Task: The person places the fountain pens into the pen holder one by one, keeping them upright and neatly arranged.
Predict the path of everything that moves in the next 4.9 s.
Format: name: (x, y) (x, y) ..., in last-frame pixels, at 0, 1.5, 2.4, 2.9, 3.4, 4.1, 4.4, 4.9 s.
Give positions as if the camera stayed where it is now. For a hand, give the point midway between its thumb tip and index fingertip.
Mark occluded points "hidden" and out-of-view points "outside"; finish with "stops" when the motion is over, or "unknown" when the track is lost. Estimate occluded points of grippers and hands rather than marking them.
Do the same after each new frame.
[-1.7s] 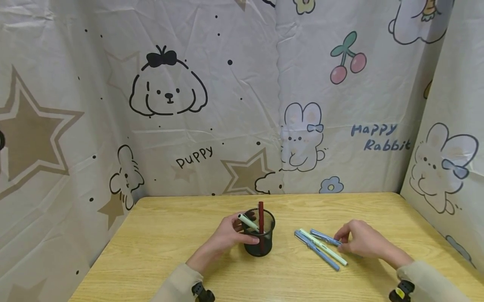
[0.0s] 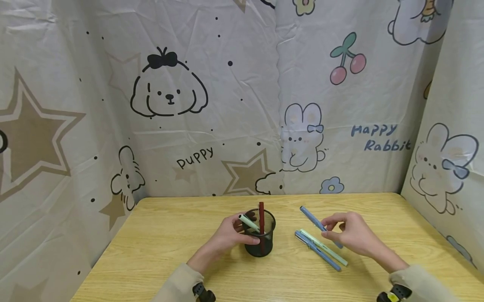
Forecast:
blue fountain pen: (321, 227) (296, 215) (283, 206) (272, 204) (264, 208) (260, 214) (259, 216) (260, 226)
right hand: (317, 228) (293, 217) (279, 210) (268, 207) (260, 210) (257, 216) (256, 218) (272, 213)

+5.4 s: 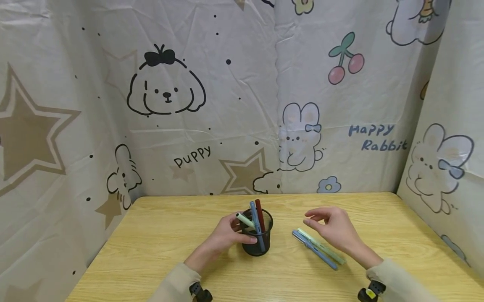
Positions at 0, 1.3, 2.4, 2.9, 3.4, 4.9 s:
right hand: (302, 216) (317, 241) (318, 244) (318, 246) (318, 245) (319, 242)

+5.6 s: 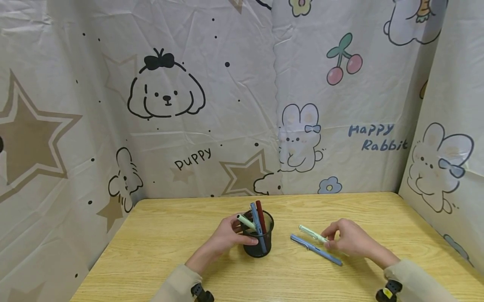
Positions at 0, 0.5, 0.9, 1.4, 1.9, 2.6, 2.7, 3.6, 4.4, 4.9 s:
pale green fountain pen: (324, 241) (322, 238) (318, 235) (309, 232) (302, 229) (291, 222) (289, 221) (276, 209) (264, 208) (260, 213)
right hand: (319, 240) (316, 237) (312, 234) (305, 230) (299, 228) (288, 222) (286, 221) (272, 210) (261, 207) (257, 212)

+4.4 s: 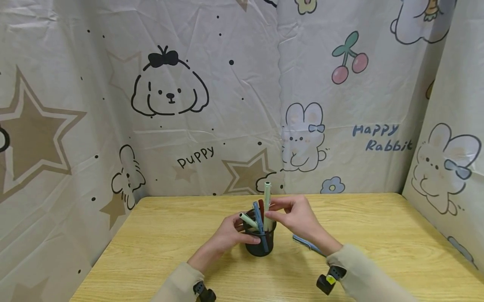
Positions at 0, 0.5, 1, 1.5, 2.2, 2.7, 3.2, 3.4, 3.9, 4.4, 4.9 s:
pale green fountain pen: (267, 207) (263, 212) (261, 216) (261, 219) (260, 227) stops
right hand: (264, 206) (259, 211) (257, 215) (257, 218) (266, 215) (293, 220) (310, 229) (314, 232) (316, 244) (315, 245) (313, 247)

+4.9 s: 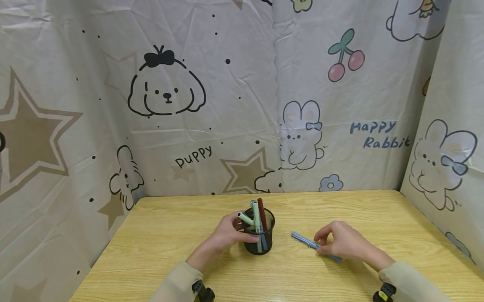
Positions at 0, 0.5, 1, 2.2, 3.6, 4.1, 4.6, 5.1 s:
blue fountain pen: (317, 247) (317, 247) (317, 247) (318, 247) (315, 247) (313, 246) (311, 243) (306, 240)
right hand: (311, 245) (311, 247) (311, 247) (312, 248) (309, 246) (307, 244) (304, 241) (300, 237)

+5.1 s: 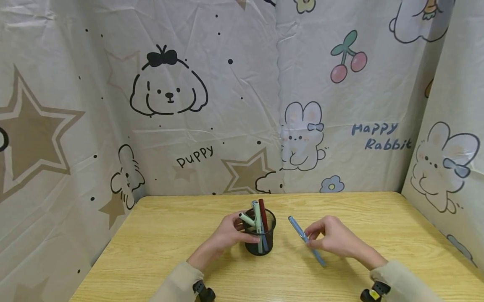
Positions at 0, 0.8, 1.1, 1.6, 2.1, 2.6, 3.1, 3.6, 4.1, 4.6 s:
blue fountain pen: (307, 241) (297, 229) (293, 225) (289, 219) (283, 212) (274, 206) (266, 207) (260, 212) (258, 217) (254, 230)
right hand: (301, 238) (293, 228) (290, 223) (286, 218) (280, 212) (271, 207) (262, 206) (256, 210) (255, 216) (263, 217)

